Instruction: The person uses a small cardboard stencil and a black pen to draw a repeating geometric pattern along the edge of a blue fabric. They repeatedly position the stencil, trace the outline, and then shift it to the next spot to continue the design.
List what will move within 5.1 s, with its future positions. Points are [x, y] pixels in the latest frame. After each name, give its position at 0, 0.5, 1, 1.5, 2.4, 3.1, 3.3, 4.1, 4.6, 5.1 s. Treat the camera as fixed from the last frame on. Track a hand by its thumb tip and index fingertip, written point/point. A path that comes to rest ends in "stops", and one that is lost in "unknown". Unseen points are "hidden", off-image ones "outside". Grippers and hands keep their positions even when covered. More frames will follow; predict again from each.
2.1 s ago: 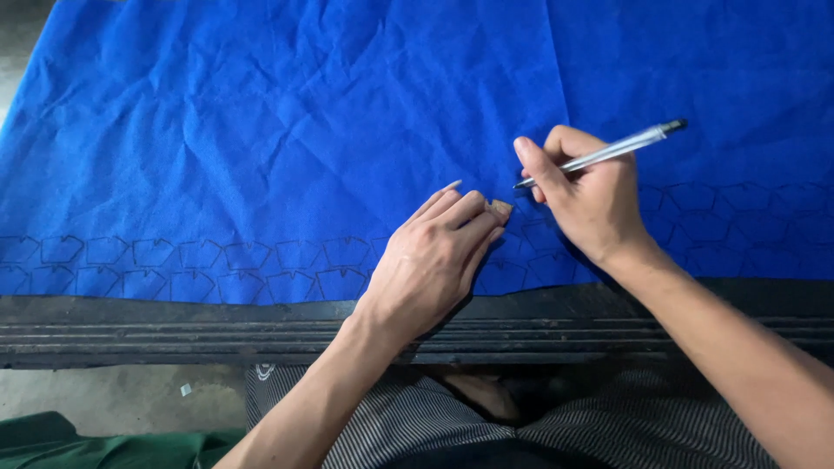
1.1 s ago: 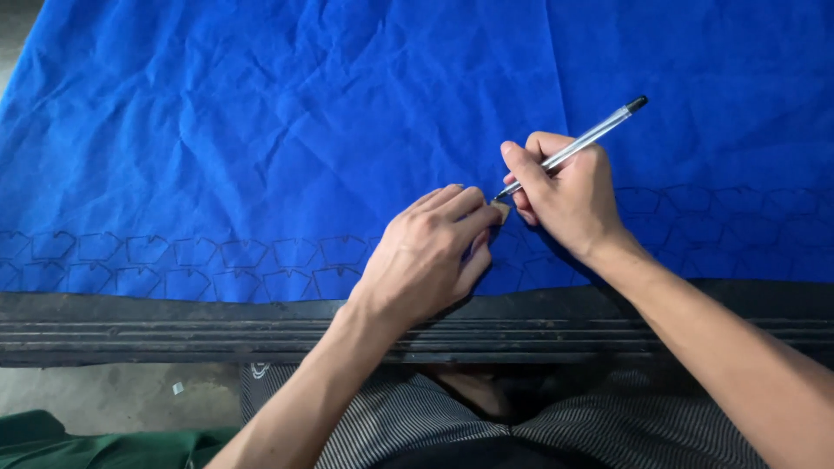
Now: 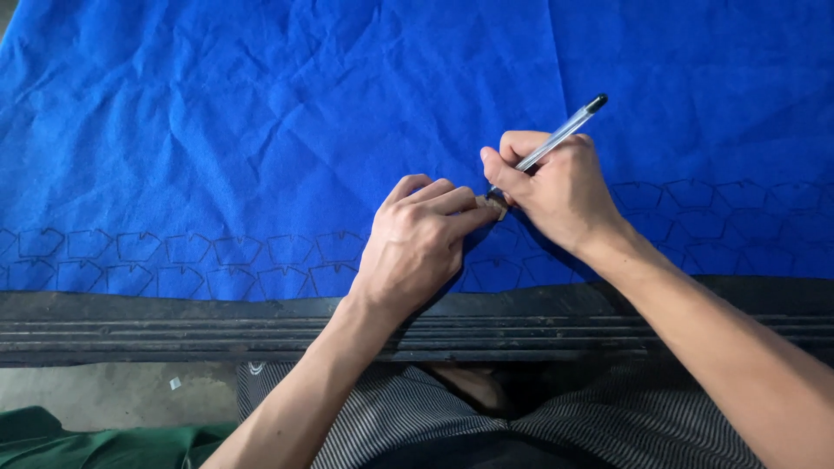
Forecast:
clear pen with black cap: [549, 145] [555, 149] [555, 150] [546, 136] [524, 123] [521, 119] [524, 122] [531, 119] [530, 124] [532, 127]
right hand: [482, 150]/[520, 189] [487, 152]/[526, 191] [486, 147]/[527, 191] [481, 153]/[517, 186] [466, 149]/[509, 186] [465, 145]/[514, 176] [467, 147]/[510, 182] [469, 145]/[519, 176] [470, 149]/[509, 181] [471, 148]/[499, 182]

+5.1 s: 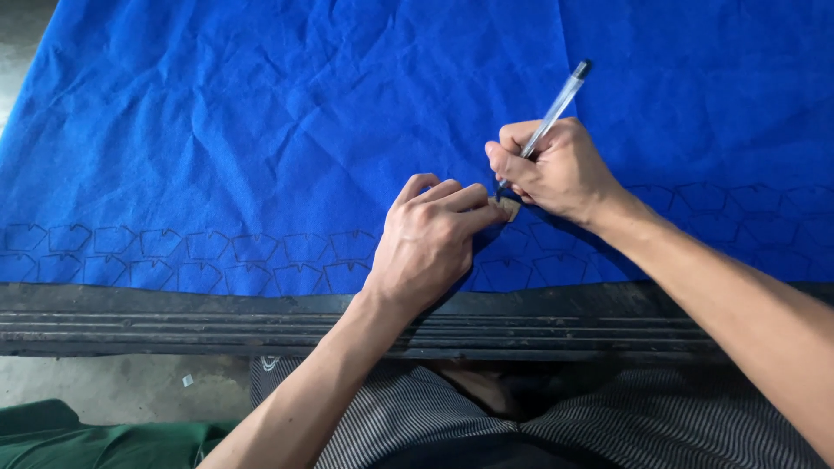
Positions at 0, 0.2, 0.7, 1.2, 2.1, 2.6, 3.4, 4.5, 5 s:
clear pen with black cap: [543, 129] [541, 127] [614, 157] [605, 196] [527, 263] [507, 258] [524, 259] [505, 262] [513, 256]
small cardboard stencil: [506, 208] [506, 209] [502, 210] [499, 212] [485, 206] stops
left hand: [463, 220]/[510, 214] [462, 224]/[511, 214] [482, 223]/[510, 218] [488, 200]/[507, 196] [487, 199]/[501, 194] [478, 199]/[499, 189] [502, 216]/[499, 195] [491, 209]/[495, 194] [492, 211]/[496, 194]
right hand: [483, 150]/[510, 184] [481, 151]/[519, 184] [520, 150]/[520, 137] [515, 206]/[530, 174] [485, 228]/[490, 229] [472, 221]/[484, 240] [481, 227]/[495, 241] [474, 218]/[494, 242] [478, 218]/[492, 236]

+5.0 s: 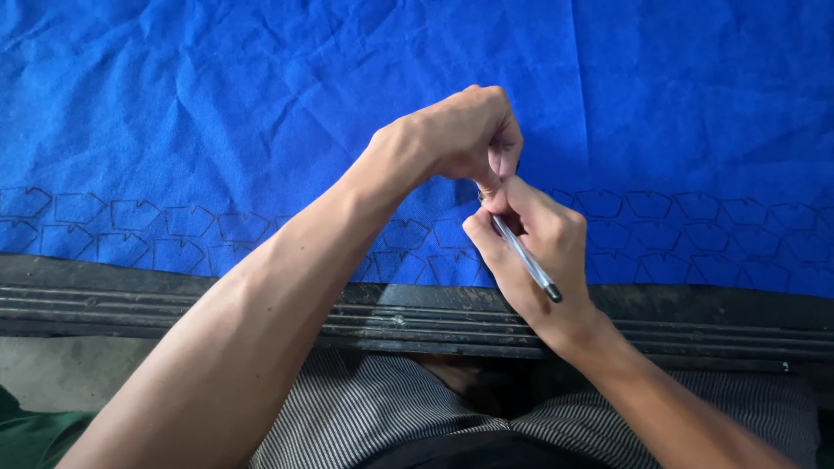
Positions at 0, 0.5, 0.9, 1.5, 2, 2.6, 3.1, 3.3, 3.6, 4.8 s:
clear pen with black cap: [520, 250] [531, 259] [536, 248] [544, 245] [595, 217] [594, 210] [604, 136] [589, 122] [549, 120] [548, 123]
small cardboard stencil: [485, 195] [490, 203] [487, 200] [488, 201] [499, 203] stops
left hand: [495, 205]/[501, 187] [501, 209]/[501, 190] [498, 207]/[502, 191] [500, 207]/[502, 190] [506, 212]/[504, 192] [511, 223]/[509, 215] [504, 232]/[519, 206] [503, 234]/[513, 208] stops
right hand: [485, 209]/[500, 229] [494, 219]/[528, 245] [490, 211]/[510, 230] [492, 211]/[519, 235] [531, 191]/[539, 173] [520, 200]/[542, 177] [539, 129]/[539, 121] [512, 140]/[505, 138] [489, 153]/[488, 165] [487, 156]/[494, 174]

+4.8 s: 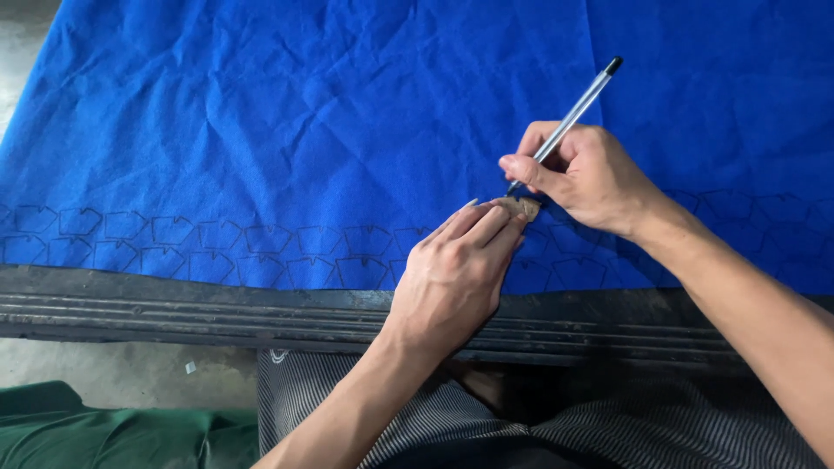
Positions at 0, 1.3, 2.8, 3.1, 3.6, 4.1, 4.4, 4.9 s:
clear pen with black cap: [564, 126] [555, 123] [663, 145] [605, 196] [606, 198] [604, 198] [601, 201] [584, 180]
small cardboard stencil: [520, 208] [521, 208] [509, 222] [498, 218] [493, 223] [495, 220] [491, 220] [482, 188]
left hand: [517, 237]/[528, 213] [517, 234]/[530, 218] [524, 238]/[506, 242] [508, 230]/[492, 231] [491, 231]/[489, 221] [491, 226]/[491, 221] [491, 227]/[488, 220] [492, 188]/[484, 184]
right hand: [502, 162]/[510, 179] [496, 168]/[504, 179] [590, 121]/[577, 126] [553, 197]/[562, 174] [555, 201]/[562, 175] [554, 200]/[557, 174] [556, 201]/[555, 178] [529, 183]/[523, 146]

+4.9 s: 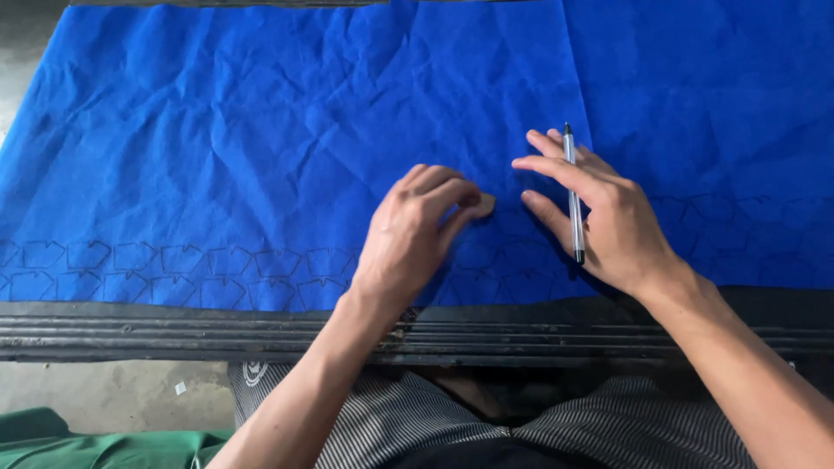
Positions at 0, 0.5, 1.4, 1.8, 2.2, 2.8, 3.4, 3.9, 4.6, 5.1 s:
clear pen with black cap: [575, 194] [560, 209] [553, 222] [553, 219] [552, 220] [553, 219] [542, 225] [554, 222] [553, 213] [541, 234]
small cardboard stencil: [480, 206] [467, 207] [461, 214] [471, 223] stops
left hand: [489, 206]/[481, 202] [474, 210]/[467, 208] [464, 216]/[463, 209] [476, 227]/[471, 224] [476, 227]/[472, 227] [470, 221]/[471, 226] stops
right hand: [524, 200]/[515, 165] [512, 235]/[502, 179] [503, 250]/[496, 193] [503, 249]/[494, 192] [501, 249]/[494, 192] [502, 247]/[492, 194] [486, 228]/[486, 215] [499, 213]/[497, 203] [505, 212]/[499, 199] [483, 233]/[486, 224]

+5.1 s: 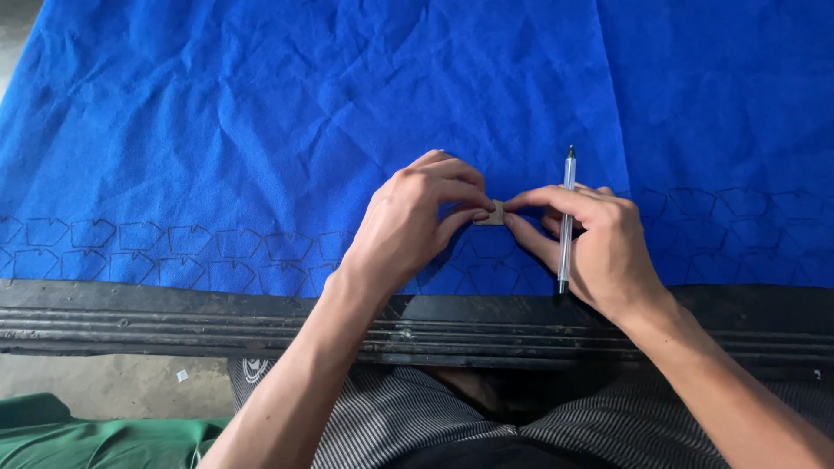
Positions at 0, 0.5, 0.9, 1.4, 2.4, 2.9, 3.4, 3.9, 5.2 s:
clear pen with black cap: [567, 221] [617, 222] [565, 249] [558, 255] [558, 189] [557, 200] [579, 199] [581, 199] [599, 185]
left hand: [487, 208]/[495, 208] [485, 212]/[491, 207] [470, 204]/[489, 199] [471, 200]/[492, 198] [470, 197]/[493, 195] [471, 198]/[495, 197] [481, 202]/[493, 197] [480, 205]/[493, 197] [464, 199]/[482, 204]
right hand: [505, 219]/[509, 210] [577, 188]/[547, 193] [495, 235]/[514, 237] [496, 238]/[512, 241] [491, 216]/[495, 217] [490, 222]/[491, 218] [499, 225]/[519, 224] [505, 222]/[514, 223] [528, 216]/[531, 209]

